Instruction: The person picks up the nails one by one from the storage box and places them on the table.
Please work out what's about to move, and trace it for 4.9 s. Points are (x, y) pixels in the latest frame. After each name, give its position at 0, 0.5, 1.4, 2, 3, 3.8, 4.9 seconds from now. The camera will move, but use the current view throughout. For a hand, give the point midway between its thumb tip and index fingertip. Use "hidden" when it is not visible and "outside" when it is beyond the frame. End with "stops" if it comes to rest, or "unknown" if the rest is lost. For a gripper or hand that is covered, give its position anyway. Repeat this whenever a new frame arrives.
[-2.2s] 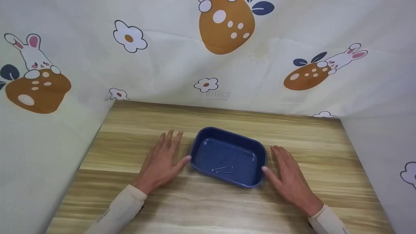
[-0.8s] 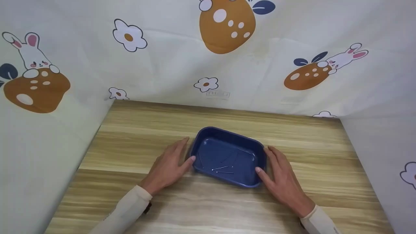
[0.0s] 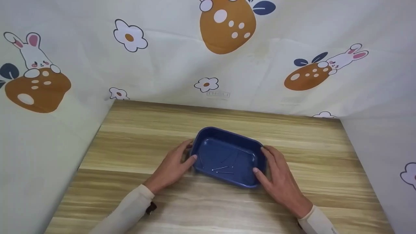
thin silver metal nail: (225, 172) (225, 172) (225, 172) (225, 172) (225, 172) (231, 167) (264, 163)
right hand: (255, 160) (251, 161) (238, 165) (232, 171) (226, 174) (235, 170) (269, 171)

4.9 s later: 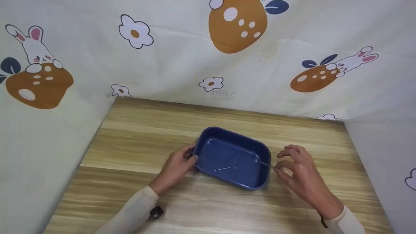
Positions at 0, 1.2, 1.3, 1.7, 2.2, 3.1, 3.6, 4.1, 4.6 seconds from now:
thin silver metal nail: (268, 165) (278, 178) (278, 180) (276, 183) (275, 185) stops
right hand: (273, 173) (282, 185) (282, 187) (279, 189) (279, 191) (279, 186) (280, 177) (276, 171) (267, 168)

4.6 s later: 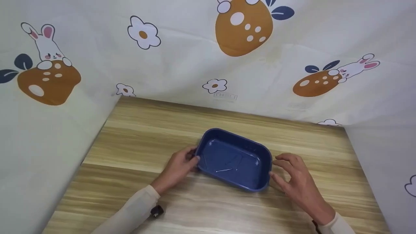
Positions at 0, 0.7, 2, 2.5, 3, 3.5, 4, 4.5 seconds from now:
right hand: (269, 171) (254, 167) (238, 168) (231, 171) (227, 171) stops

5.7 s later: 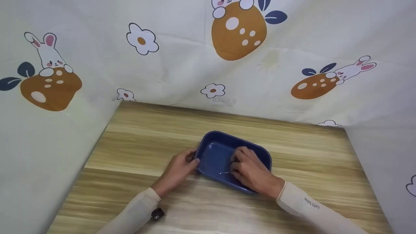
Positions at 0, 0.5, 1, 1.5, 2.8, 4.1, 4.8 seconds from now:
thin silver metal nail: (227, 173) (230, 173) (232, 173) (235, 173) (244, 173) (269, 180) (274, 188)
right hand: (229, 174) (232, 174) (234, 175) (237, 175) (250, 177) (271, 188) (276, 194)

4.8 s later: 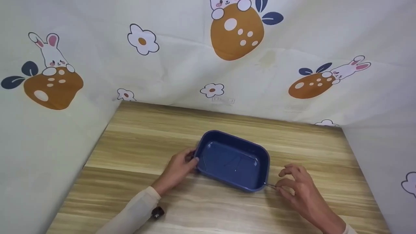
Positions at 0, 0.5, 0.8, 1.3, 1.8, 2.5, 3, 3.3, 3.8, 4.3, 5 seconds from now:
thin silver metal nail: (272, 185) (273, 194) (270, 197) (266, 199) (259, 199) (253, 200) stops
right hand: (274, 192) (275, 199) (272, 202) (268, 204) (261, 205) (255, 204) (255, 204) (253, 203) (254, 204) (258, 204) (272, 197)

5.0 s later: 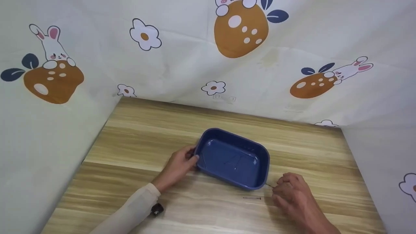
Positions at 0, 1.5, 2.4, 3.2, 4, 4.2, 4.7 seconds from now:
right hand: (271, 196) (266, 178) (256, 172) (247, 171) (241, 171) (239, 171) (236, 168)

